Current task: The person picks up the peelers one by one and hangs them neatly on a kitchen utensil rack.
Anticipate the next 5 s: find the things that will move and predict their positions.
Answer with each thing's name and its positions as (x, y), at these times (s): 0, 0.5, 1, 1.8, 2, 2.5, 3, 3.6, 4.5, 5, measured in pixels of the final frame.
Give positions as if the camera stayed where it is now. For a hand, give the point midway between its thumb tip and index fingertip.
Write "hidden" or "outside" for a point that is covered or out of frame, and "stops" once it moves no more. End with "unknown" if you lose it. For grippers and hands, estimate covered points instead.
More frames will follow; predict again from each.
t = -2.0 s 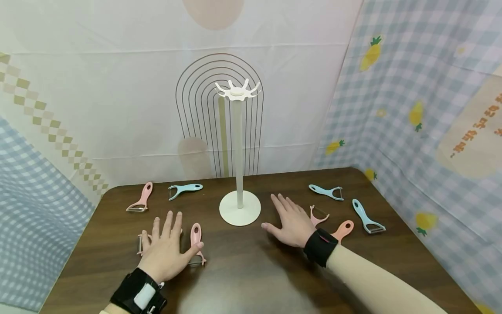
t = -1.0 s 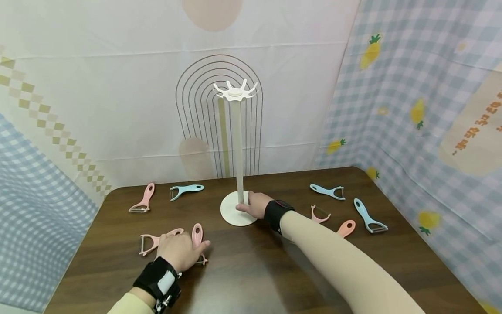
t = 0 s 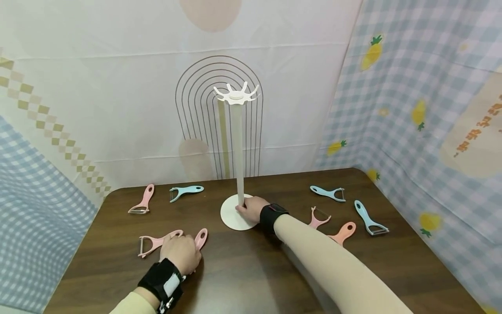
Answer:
pink peeler: (199, 242) (201, 239) (202, 236) (196, 227) (191, 215) (189, 186) (189, 162) (209, 126) (225, 108) (227, 114)
left hand: (196, 251) (198, 254) (200, 248) (191, 238) (188, 229) (193, 196) (194, 171) (215, 138) (230, 117) (232, 123)

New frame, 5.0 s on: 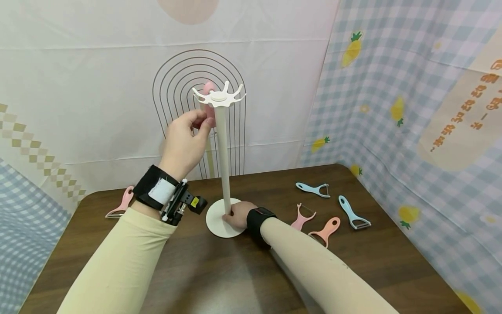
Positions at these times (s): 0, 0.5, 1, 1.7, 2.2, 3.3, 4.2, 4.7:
pink peeler: (136, 252) (136, 252) (136, 252) (151, 244) (148, 243) (149, 243) (157, 227) (165, 199)
left hand: (214, 120) (207, 132) (187, 187) (151, 240) (145, 247) (147, 247) (160, 226) (165, 198)

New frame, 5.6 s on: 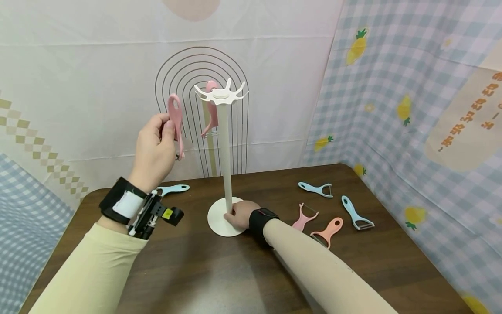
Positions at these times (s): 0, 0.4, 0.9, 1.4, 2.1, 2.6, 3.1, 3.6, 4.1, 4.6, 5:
pink peeler: (177, 124) (186, 108) (192, 110) (195, 110) (203, 118) stops
light blue peeler: (171, 189) (171, 189) (171, 189) (171, 189) (171, 189) (171, 189) (171, 189) (171, 189) (175, 189) (179, 197) (182, 204)
left hand: (178, 123) (188, 107) (196, 108) (200, 109) (192, 119) (178, 159) (175, 191) (171, 196) (173, 198) (173, 205) (171, 210)

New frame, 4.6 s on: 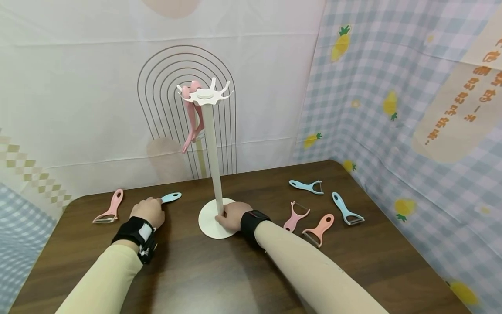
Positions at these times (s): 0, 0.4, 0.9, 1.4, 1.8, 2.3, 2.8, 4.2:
light blue peeler: (167, 199) (170, 206) (170, 206) (170, 208) (169, 210) (168, 207) (166, 210) (169, 128)
left hand: (164, 207) (163, 213) (166, 212) (165, 213) (165, 216) (162, 212) (156, 213) (171, 130)

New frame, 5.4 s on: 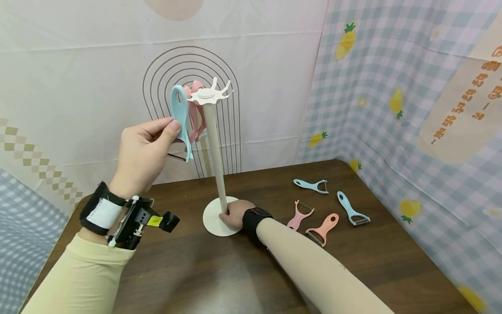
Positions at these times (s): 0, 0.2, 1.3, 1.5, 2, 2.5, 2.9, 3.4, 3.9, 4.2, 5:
light blue peeler: (181, 122) (182, 121) (188, 128) (193, 127) stops
pink peeler: (121, 203) (121, 203) (121, 203) (121, 203) (121, 203) (121, 203) (124, 197) (124, 202) (136, 208) (142, 211) (143, 211)
left hand: (182, 122) (182, 122) (181, 137) (168, 146) (144, 190) (133, 206) (128, 209) (130, 216) (136, 223) stops

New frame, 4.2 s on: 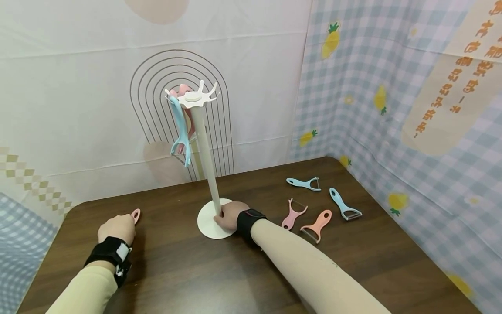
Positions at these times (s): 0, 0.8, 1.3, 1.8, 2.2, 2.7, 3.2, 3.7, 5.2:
pink peeler: (135, 217) (137, 217) (157, 179) (173, 123) (190, 89) (201, 107) (205, 110) (208, 116) (208, 116)
left hand: (133, 230) (133, 229) (156, 189) (178, 132) (191, 112) (195, 117) (196, 119) (197, 122) (181, 193)

